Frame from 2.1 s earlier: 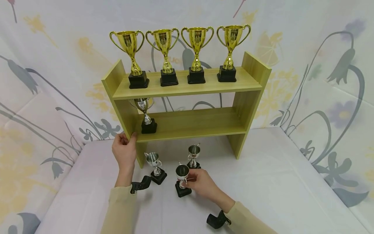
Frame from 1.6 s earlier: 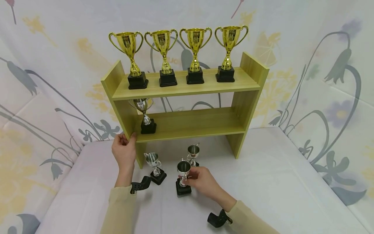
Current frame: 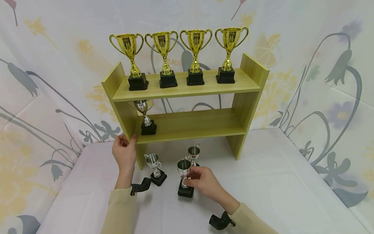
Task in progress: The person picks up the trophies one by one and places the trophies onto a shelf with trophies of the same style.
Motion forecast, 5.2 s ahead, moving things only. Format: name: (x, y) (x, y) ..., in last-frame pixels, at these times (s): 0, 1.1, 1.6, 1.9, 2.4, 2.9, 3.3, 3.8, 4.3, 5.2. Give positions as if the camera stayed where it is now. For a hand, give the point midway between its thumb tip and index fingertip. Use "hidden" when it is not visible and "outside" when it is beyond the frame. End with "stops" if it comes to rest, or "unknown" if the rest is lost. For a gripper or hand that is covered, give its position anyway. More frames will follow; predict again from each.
small silver trophy with black base: (185, 177) (186, 174) (187, 170) (188, 166) (190, 159) (190, 156) (189, 152) (189, 148) (189, 143) (188, 133)
right hand: (185, 180) (186, 176) (187, 171) (187, 167) (189, 160) (189, 156) (189, 154) (188, 148) (187, 143) (187, 134)

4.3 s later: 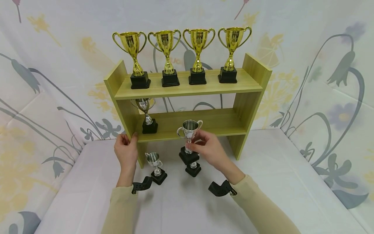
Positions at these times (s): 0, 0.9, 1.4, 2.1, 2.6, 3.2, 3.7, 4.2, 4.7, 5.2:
small silver trophy with black base: (190, 142) (190, 133) (189, 128) (186, 125) (185, 124) (183, 122) (181, 121) (180, 119) (177, 117) (174, 115)
right hand: (189, 143) (188, 134) (188, 129) (186, 127) (184, 125) (182, 124) (181, 123) (179, 122) (177, 120) (174, 118)

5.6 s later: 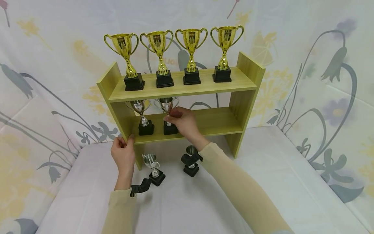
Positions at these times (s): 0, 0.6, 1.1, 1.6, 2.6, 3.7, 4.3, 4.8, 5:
right hand: (168, 117) (168, 116) (169, 115) (171, 115) (181, 122) (191, 134) (197, 146) (201, 148) (202, 147)

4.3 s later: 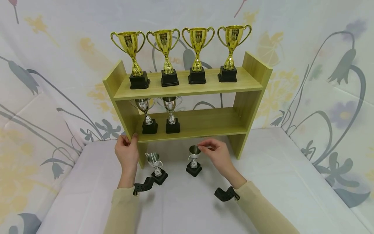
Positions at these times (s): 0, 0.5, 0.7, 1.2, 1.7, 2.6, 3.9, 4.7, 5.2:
right hand: (200, 146) (204, 148) (206, 148) (200, 155) (196, 160) (194, 160) (195, 160) stops

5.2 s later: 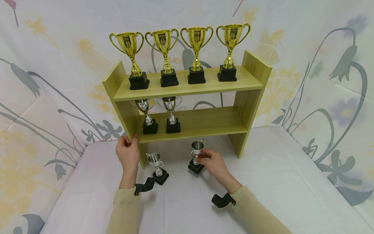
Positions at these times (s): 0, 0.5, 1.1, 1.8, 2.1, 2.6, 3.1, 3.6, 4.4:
small silver trophy with black base: (196, 157) (197, 156) (197, 156) (198, 156) (199, 155) (200, 155) (201, 153) (201, 151) (203, 146)
right hand: (197, 157) (197, 156) (197, 156) (198, 155) (199, 156) (200, 155) (200, 153) (201, 152) (202, 148)

